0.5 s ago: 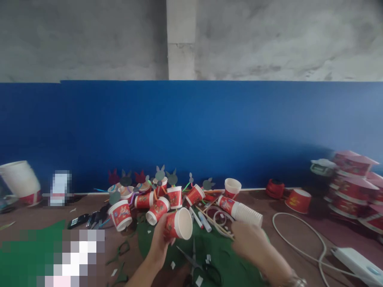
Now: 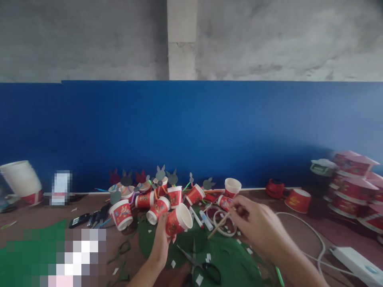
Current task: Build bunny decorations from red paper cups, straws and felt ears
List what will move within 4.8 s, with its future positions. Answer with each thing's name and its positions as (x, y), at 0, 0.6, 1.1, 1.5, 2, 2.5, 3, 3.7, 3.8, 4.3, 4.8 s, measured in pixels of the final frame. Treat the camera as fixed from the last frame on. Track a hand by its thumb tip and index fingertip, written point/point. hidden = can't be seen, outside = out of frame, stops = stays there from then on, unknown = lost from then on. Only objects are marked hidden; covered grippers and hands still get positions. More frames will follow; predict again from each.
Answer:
red paper cup: (178, 220) (174, 220) (176, 223) (176, 224) (179, 229) (185, 228) (188, 234) (180, 224) (182, 226) (201, 253) (189, 237)
wooden chopstick: (220, 224) (205, 240) (201, 254) (204, 252) (207, 256) (217, 257) (208, 266) (207, 251) (206, 253) (201, 251) (184, 233)
left hand: (168, 215)/(172, 218) (165, 217)/(168, 213) (166, 220)/(169, 216) (162, 217)/(169, 218) (167, 222)/(172, 222) (187, 239)/(183, 216) (191, 248)/(190, 226) (184, 232)/(180, 220) (187, 235)/(182, 221) (209, 281)/(206, 241) (201, 252)/(194, 226)
right hand: (231, 211)/(231, 214) (197, 227)/(207, 255) (187, 232)/(198, 258) (188, 226)/(197, 250) (189, 227)/(200, 248) (196, 230)/(208, 254) (200, 254)/(196, 259) (196, 242)/(213, 269) (197, 244)/(212, 269) (197, 212)/(197, 226) (197, 214)/(198, 221)

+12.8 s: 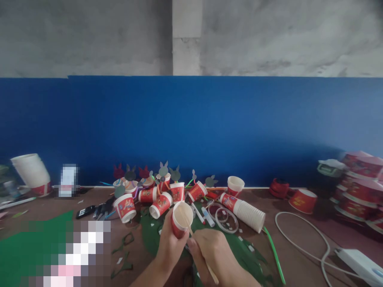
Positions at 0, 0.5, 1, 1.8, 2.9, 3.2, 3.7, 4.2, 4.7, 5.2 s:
red paper cup: hidden (187, 224) (183, 220) (186, 222) (196, 227) (193, 230) (177, 217) (187, 224) (190, 231) (192, 233)
wooden chopstick: (200, 250) (206, 233) (201, 242) (209, 212) (192, 230) (199, 225) (216, 197) (224, 220) (209, 231) (207, 235)
right hand: (190, 241)/(196, 259) (198, 228)/(202, 245) (195, 240)/(200, 260) (227, 189)/(226, 202) (211, 198)/(212, 211) (216, 196)/(218, 208) (228, 189)/(223, 195) (239, 215)/(233, 222) (216, 232)/(210, 238) (208, 234)/(202, 241)

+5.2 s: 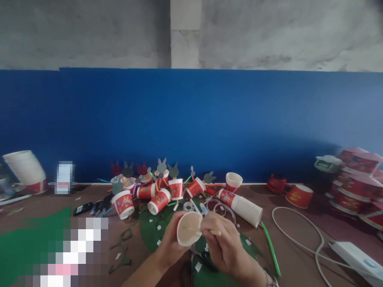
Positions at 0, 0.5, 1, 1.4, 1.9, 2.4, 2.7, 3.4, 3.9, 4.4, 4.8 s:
red paper cup: (190, 229) (172, 210) (174, 209) (170, 207) (171, 209) (171, 209) (171, 208) (171, 208) (168, 204) stops
wooden chopstick: (205, 231) (213, 215) (215, 226) stops
black-handled scissors: (197, 255) (197, 255) (192, 253) (193, 252) (185, 248) (186, 245) (186, 245) (185, 241) (194, 229) (191, 229) (182, 230)
left hand: (198, 239)/(191, 218) (175, 207)/(178, 207) (173, 205)/(180, 211) (170, 203)/(177, 208) (168, 202)/(174, 207) (169, 203)/(174, 208) (169, 203)/(174, 207) (170, 203)/(174, 209) (170, 203)/(172, 204) (168, 202)/(170, 201) (168, 203)/(170, 205)
right hand: (206, 231)/(200, 237) (213, 210)/(206, 207) (201, 256)/(190, 246) (201, 253)/(190, 234) (202, 262)/(179, 228) (199, 252)/(181, 223) (198, 253)/(180, 224) (198, 251)/(181, 222) (190, 222)/(181, 221) (188, 222)/(180, 224) (189, 241)/(180, 221)

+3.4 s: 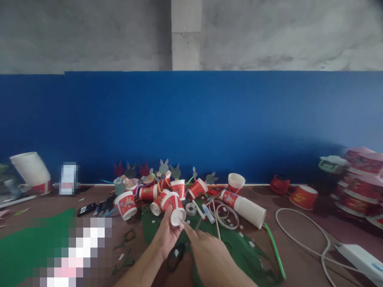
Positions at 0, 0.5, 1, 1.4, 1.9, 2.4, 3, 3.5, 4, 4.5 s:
red paper cup: (174, 209) (171, 205) (168, 205) (168, 206) (168, 205) (169, 207) (168, 205) (165, 206) (177, 217) (180, 215)
wooden chopstick: (218, 228) (218, 228) (218, 228) (218, 228) (218, 228) (218, 228) (218, 228) (218, 228) (222, 235) (227, 220)
black-handled scissors: (188, 242) (197, 231) (194, 230) (185, 231) (186, 228) (191, 225) (195, 228) (196, 237) (197, 250) (197, 250)
left hand: (173, 204)/(177, 210) (173, 204)/(175, 205) (171, 203)/(173, 202) (171, 204)/(173, 206) (171, 205)/(171, 206) (173, 206)/(171, 207) (169, 206)/(174, 206) (175, 208)/(170, 209) (188, 224)/(179, 211) (187, 220)/(178, 205)
right hand: (201, 252)/(184, 223) (193, 224)/(183, 222) (191, 223)/(183, 225) (192, 243)/(182, 222) (190, 240)/(182, 221) (189, 233)/(181, 222) (190, 221)/(181, 223) (202, 241)/(190, 230) (225, 236)/(217, 223) (219, 208)/(218, 208)

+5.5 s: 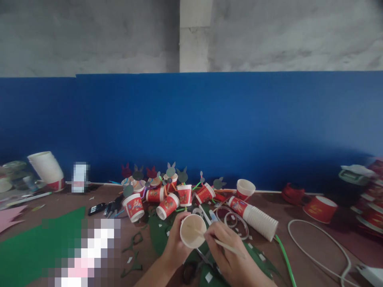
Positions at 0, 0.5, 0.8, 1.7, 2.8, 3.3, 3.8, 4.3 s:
red paper cup: (193, 231) (194, 232) (196, 237) (195, 234) (159, 199) (196, 221) (200, 238) (198, 236)
wooden chopstick: (218, 242) (218, 243) (216, 241) (206, 237) (172, 264) (234, 206) (228, 225) (224, 231)
left hand: (200, 240)/(191, 216) (200, 241)/(192, 219) (200, 243)/(194, 225) (203, 248)/(195, 224) (161, 194)/(166, 195) (205, 239)/(193, 211) (205, 245)/(197, 223) (204, 241)/(197, 223)
right hand: (208, 235)/(208, 246) (206, 236)/(208, 247) (205, 235)/(206, 246) (199, 240)/(198, 241) outside (228, 208)/(221, 221) (219, 226)/(215, 230) (214, 227)/(212, 236)

